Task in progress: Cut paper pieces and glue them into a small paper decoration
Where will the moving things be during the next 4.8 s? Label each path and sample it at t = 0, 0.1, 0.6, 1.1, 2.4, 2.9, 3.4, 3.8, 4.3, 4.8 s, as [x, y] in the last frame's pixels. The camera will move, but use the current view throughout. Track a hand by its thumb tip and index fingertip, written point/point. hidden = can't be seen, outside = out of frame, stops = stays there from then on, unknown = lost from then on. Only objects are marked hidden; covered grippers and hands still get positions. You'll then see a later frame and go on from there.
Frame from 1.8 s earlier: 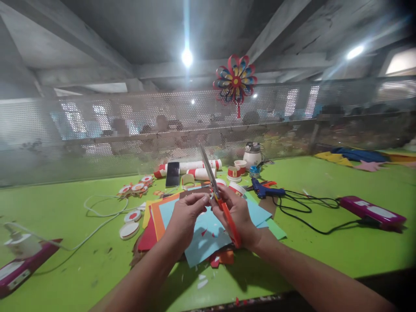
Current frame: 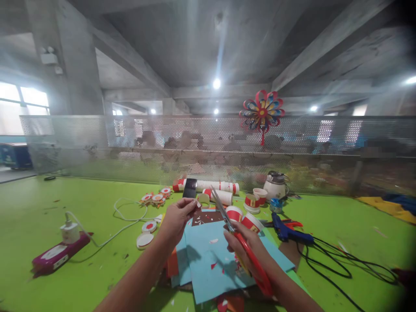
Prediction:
red-handled scissors: [235, 231] [232, 235] [226, 244] [226, 253] hidden [220, 253] [220, 255] stops
right hand: [225, 233]/[225, 233] [225, 234]/[223, 238] [219, 248]/[219, 252] [219, 258]/[220, 263] unknown

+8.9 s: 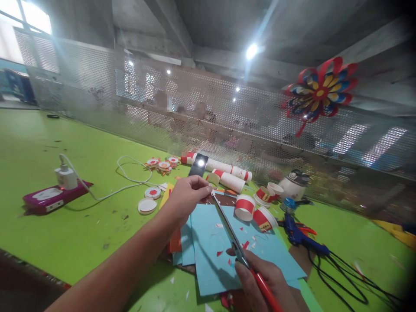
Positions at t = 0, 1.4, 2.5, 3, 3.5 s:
right hand: [238, 260]/[223, 256] [240, 266]/[235, 248] unknown

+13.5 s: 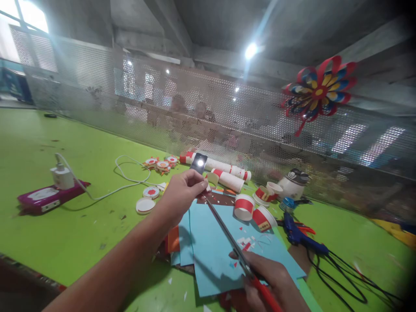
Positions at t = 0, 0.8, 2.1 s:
small white paper piece: [208, 188] [215, 190] [217, 189]
left hand: [214, 183]/[209, 186] [218, 186]/[214, 190] [218, 187]/[217, 190]
right hand: [241, 280]/[232, 265] [242, 267]/[234, 252] [239, 262]/[230, 250]

